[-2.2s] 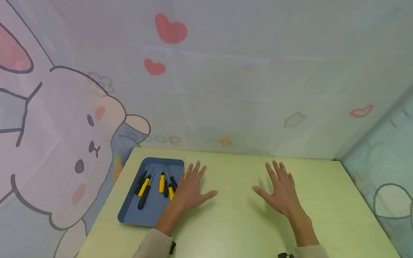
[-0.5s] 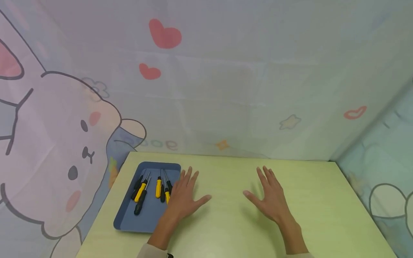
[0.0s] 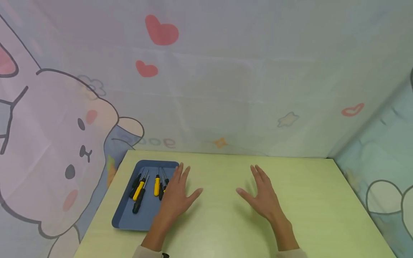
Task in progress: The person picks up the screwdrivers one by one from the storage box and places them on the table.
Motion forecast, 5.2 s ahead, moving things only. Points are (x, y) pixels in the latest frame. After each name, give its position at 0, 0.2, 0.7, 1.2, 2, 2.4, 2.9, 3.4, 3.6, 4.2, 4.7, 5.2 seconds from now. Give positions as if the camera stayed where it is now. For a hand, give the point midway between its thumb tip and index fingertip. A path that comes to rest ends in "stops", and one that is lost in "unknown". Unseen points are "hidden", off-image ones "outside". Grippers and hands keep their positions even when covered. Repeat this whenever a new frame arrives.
left hand: (194, 175) (190, 175) (176, 172) (161, 170) (146, 174) (143, 179) unknown
right hand: (241, 174) (237, 174) (227, 175) (219, 176) (204, 179) (195, 187) (184, 192) (180, 195) (177, 197) (170, 204) (170, 205) (175, 202)

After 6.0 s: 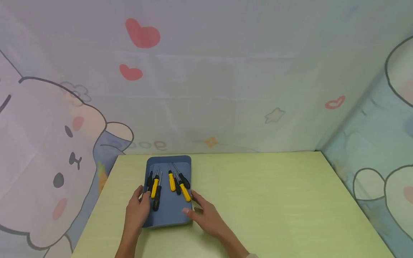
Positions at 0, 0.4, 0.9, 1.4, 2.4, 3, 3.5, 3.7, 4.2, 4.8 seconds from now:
blue plastic tray: (168, 191) (183, 190) (200, 191) (212, 194) (222, 198) stops
left hand: (146, 184) (161, 185) (178, 186) (190, 190) (199, 192) (199, 194) (195, 194) stops
right hand: (188, 194) (203, 192) (220, 191) (232, 193) (241, 197) (243, 198) (237, 190) (235, 187) (233, 185) (229, 182)

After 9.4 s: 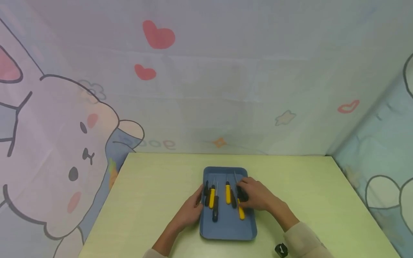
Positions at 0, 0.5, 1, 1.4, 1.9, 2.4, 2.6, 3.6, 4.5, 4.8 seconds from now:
black-handled screwdriver: (239, 191) (240, 191) (239, 188) (241, 187) (240, 185) (243, 185) (245, 186) (251, 184) (254, 185) (255, 186)
right hand: (235, 191) (236, 189) (234, 187) (236, 186) (235, 184) (237, 184) (239, 184) (244, 184) (247, 184) (248, 185)

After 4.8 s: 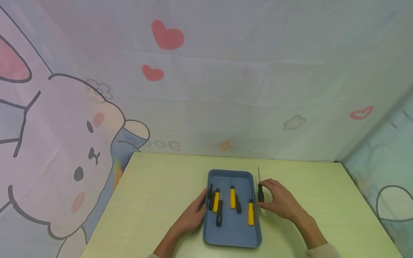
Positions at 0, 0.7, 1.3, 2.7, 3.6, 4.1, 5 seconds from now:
black-handled screwdriver: (261, 191) (262, 195) (262, 198) (262, 207) stops
right hand: (253, 190) (255, 193) (255, 197) (255, 205) (255, 206) (255, 205) (255, 200)

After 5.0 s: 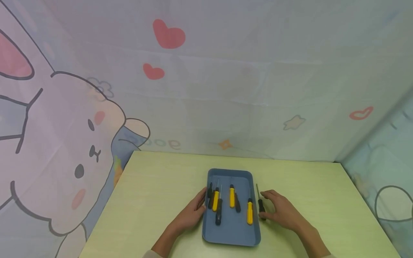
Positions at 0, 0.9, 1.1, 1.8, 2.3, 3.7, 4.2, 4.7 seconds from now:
right hand: (254, 199) (250, 196) (248, 196) (244, 197) (244, 201) (241, 207) stops

